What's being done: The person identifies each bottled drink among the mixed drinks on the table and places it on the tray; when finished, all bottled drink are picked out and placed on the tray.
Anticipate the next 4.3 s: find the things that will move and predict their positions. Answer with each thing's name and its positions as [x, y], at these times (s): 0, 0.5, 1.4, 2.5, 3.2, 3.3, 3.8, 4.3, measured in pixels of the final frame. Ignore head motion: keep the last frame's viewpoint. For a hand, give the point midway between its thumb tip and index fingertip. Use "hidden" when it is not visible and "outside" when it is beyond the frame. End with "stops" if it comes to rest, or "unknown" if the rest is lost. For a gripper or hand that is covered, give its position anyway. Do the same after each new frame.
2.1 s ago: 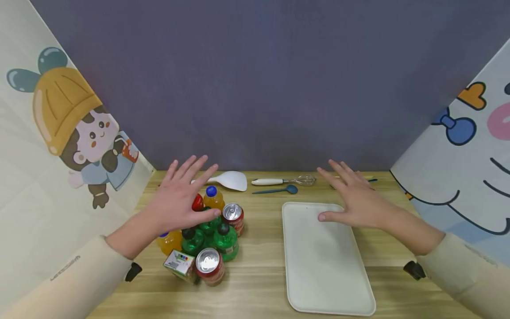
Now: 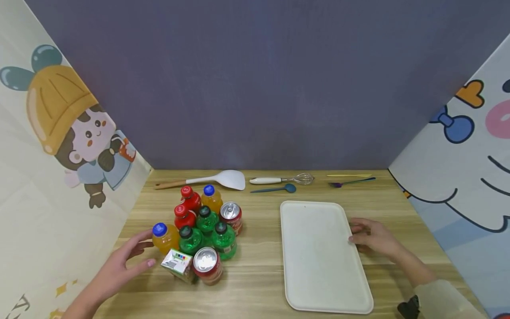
orange soda bottle with blue cap: [166, 238] [166, 238] [166, 236] [163, 234] [146, 222] [145, 216] [158, 190] [202, 180]
left hand: [155, 247] [161, 240] [165, 236] [160, 235] [138, 216] [135, 211] [148, 182] [197, 168]

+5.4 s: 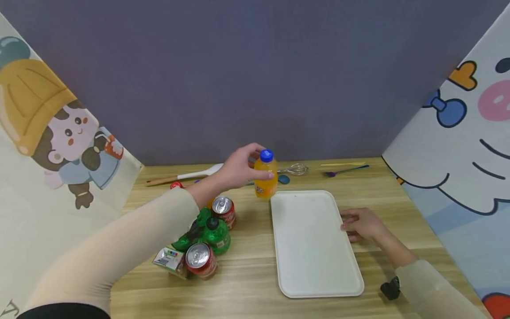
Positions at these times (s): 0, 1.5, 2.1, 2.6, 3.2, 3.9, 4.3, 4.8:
orange soda bottle with blue cap: [265, 176] [323, 187] [328, 191] stops
left hand: [272, 166] [334, 176] [339, 182] [341, 181] [346, 176] [305, 168] [262, 166] [205, 157]

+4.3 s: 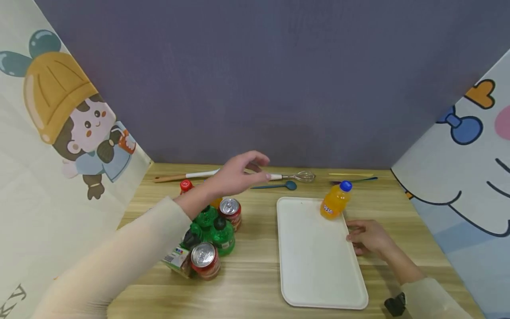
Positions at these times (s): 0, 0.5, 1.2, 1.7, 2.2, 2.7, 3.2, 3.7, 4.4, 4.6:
red bottle with red cap: [186, 187] [186, 187] [186, 187] [186, 187] [190, 192] [190, 192] [187, 191] [178, 183] [179, 167] [185, 165]
left hand: [272, 170] [216, 157] [186, 180] [189, 188] [191, 192] [192, 191] [188, 189] [176, 176] [175, 158] [181, 154]

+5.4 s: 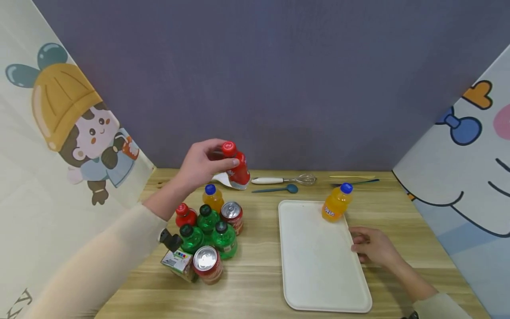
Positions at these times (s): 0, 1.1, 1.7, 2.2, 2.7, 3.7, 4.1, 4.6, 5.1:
red bottle with red cap: [236, 166] [296, 180] [313, 194] [315, 199] stops
left hand: [238, 155] [306, 171] [324, 185] [327, 189] [329, 192] [326, 190] [316, 180] [286, 174] [239, 173]

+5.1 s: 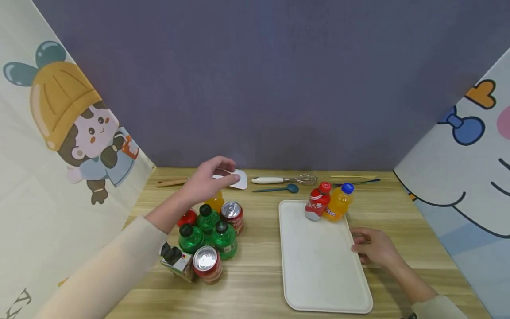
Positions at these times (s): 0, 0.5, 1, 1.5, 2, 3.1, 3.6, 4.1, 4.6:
red bottle with red cap: [187, 219] [187, 219] [187, 219] [185, 216] [185, 215] [181, 208] [178, 191] [194, 176] [219, 164]
left hand: [239, 173] [200, 184] [187, 204] [189, 214] [189, 215] [178, 198] [171, 178] [192, 161] [219, 151]

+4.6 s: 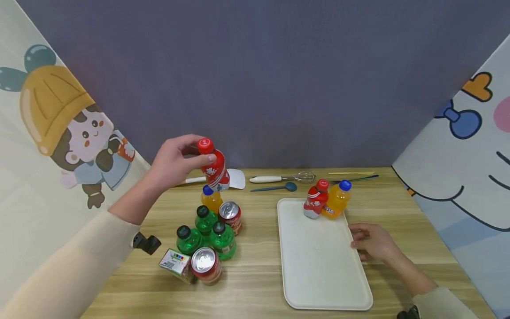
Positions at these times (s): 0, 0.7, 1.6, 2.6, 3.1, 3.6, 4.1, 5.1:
red bottle with red cap: [214, 166] [268, 172] [295, 188] [296, 198] stops
left hand: [214, 152] [274, 158] [305, 180] [306, 190] [302, 179] [278, 166] [242, 168] [213, 192]

